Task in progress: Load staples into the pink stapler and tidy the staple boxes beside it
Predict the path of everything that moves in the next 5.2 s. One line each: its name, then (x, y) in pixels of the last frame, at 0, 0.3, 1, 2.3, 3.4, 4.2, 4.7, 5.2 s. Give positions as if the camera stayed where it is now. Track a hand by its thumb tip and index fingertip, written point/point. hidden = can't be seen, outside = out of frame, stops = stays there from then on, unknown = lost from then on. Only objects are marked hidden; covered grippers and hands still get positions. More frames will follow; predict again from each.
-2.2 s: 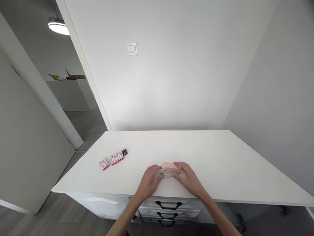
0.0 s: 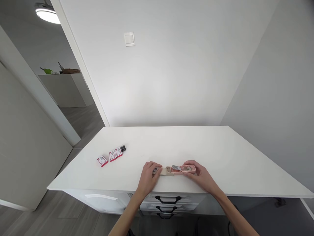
red and white staple box: (102, 161) (102, 161) (99, 163) (107, 164) hidden (105, 169) stops
red and white staple box: (112, 156) (112, 156) (113, 158) (121, 170) stops
red and white staple box: (118, 153) (118, 153) (118, 153) (118, 153) (118, 153) (121, 152) (137, 163) (143, 173)
left hand: (161, 168)/(163, 168) (151, 162)/(152, 160) (117, 165)/(115, 156) (111, 164)/(107, 157) (128, 158)/(118, 151) (121, 153)/(119, 147) (133, 154)/(135, 153) (146, 164)/(146, 160)
right hand: (185, 171)/(184, 165) (185, 172)/(183, 166) (186, 169)/(185, 163) (190, 165)/(188, 161) (190, 165)/(188, 161) (189, 165)/(187, 162) (190, 166)/(188, 162) (186, 170)/(185, 165)

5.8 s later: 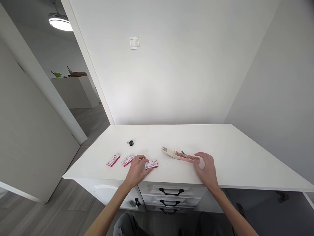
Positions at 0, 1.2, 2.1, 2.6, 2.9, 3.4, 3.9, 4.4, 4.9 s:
red and white staple box: (151, 165) (163, 167) (165, 160) (165, 161) (165, 163) (164, 166) (164, 169) (163, 166) (150, 153)
left hand: (151, 168)/(149, 162) (165, 174)/(163, 165) (158, 164)/(158, 159) (159, 164)/(157, 159) (160, 164)/(157, 162) (163, 171)/(157, 164) (161, 166)/(160, 164) (163, 172)/(162, 165) (151, 157)/(147, 155)
right hand: (195, 160)/(194, 156) (172, 172)/(169, 168) (175, 168)/(169, 162) (175, 169)/(169, 164) (175, 170)/(171, 158) (174, 173)/(167, 164) (170, 173)/(168, 164) (171, 169)/(170, 164) (173, 169)/(171, 166)

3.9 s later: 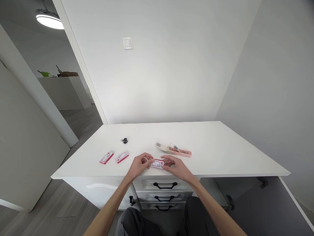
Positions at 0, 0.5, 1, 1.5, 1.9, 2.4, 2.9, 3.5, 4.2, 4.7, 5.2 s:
pink stapler: (174, 150) (174, 150) (174, 150) (174, 150) (174, 150) (174, 150) (174, 149) (177, 151) (182, 150) stops
red and white staple box: (158, 163) (156, 161) (144, 149) (136, 146) stops
small metal staple strip: (150, 158) (150, 158) (150, 158) (150, 158) (150, 158) (149, 154) (148, 150) (183, 141) (194, 140) hidden hidden
left hand: (154, 159)/(153, 159) (157, 165)/(155, 160) (144, 153)/(141, 151) (136, 148)/(133, 147) (138, 149)/(135, 144) (146, 153)/(147, 153) (147, 152)/(148, 151) (165, 147)/(164, 142) (177, 144)/(176, 145) (179, 146)/(177, 150) (178, 146)/(177, 149)
right hand: (163, 166)/(161, 158) (164, 162)/(163, 158) (166, 162)/(164, 160) (165, 162)/(164, 160) (165, 161)/(164, 161) (165, 161)/(164, 161) (187, 153)/(189, 147) (185, 155)/(184, 152) (187, 152)/(186, 149) stops

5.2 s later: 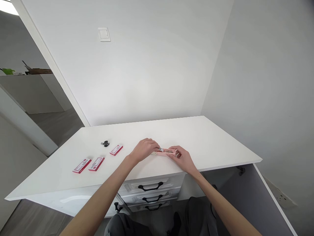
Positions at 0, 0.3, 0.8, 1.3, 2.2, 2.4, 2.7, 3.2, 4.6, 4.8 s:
pink stapler: (165, 152) (165, 152) (165, 152) (165, 153) (166, 155) (166, 155) (166, 155) (165, 155) (156, 158) (156, 158)
left hand: (160, 148)/(160, 151) (159, 148)/(159, 150) (160, 150)/(158, 152) (163, 152)/(162, 153) (164, 151)/(163, 153) (163, 149)/(164, 154) (162, 156)/(162, 157) (162, 159)/(162, 156) (156, 157)/(156, 161) (156, 159)/(156, 161)
right hand: (169, 153)/(169, 151) (169, 153)/(169, 150) (169, 154)/(169, 150) (171, 153)/(171, 147) (172, 152)/(172, 147) (172, 153)/(172, 147) (173, 153)/(172, 148) (170, 150)/(169, 144) (155, 154)/(154, 147) (156, 154)/(154, 147)

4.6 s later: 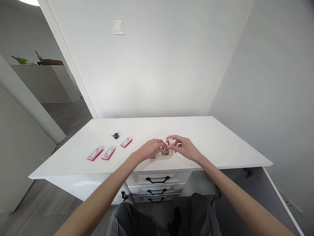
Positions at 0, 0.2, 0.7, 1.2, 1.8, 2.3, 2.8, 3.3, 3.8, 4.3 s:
pink stapler: (168, 150) (168, 150) (165, 154) (165, 155) (165, 157) (165, 156) (165, 156) (165, 157) (164, 153) (166, 151)
left hand: (167, 150)/(166, 153) (168, 151)/(166, 154) (167, 153)/(167, 155) (167, 156)/(166, 158) (167, 157)/(166, 160) (166, 161)/(166, 160) (166, 161)/(165, 160) (166, 162)/(165, 160) (164, 156)/(164, 156) (165, 156)/(162, 154)
right hand: (168, 146)/(166, 140) (168, 147)/(165, 140) (170, 148)/(166, 142) (170, 150)/(165, 143) (172, 150)/(167, 144) (172, 151)/(167, 144) (170, 151)/(165, 144) (169, 152)/(166, 146) (169, 148)/(166, 144) (165, 148)/(165, 143)

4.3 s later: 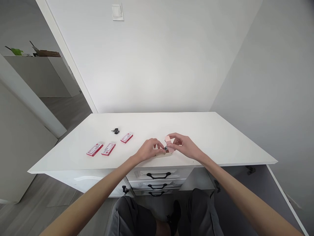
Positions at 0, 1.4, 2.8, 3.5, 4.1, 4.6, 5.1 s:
pink stapler: (167, 147) (154, 148) (153, 148) (158, 148) (170, 143) (181, 141) (179, 141)
red and white staple box: (95, 149) (95, 149) (95, 149) (95, 149) (95, 149) (95, 149) (107, 144)
red and white staple box: (108, 148) (108, 148) (108, 148) (108, 148) (108, 148) (108, 148) (115, 147)
left hand: (167, 152)/(163, 150) (152, 155)/(150, 148) (150, 154)/(148, 147) (150, 152)/(149, 149) (142, 146)/(142, 146) (121, 150)/(113, 142) (120, 147)/(114, 141)
right hand: (167, 145)/(166, 139) (154, 148)/(154, 147) (158, 150)/(156, 148) (160, 146)/(159, 150) (173, 144)/(174, 141) (179, 145)/(182, 139) (177, 147)/(180, 139)

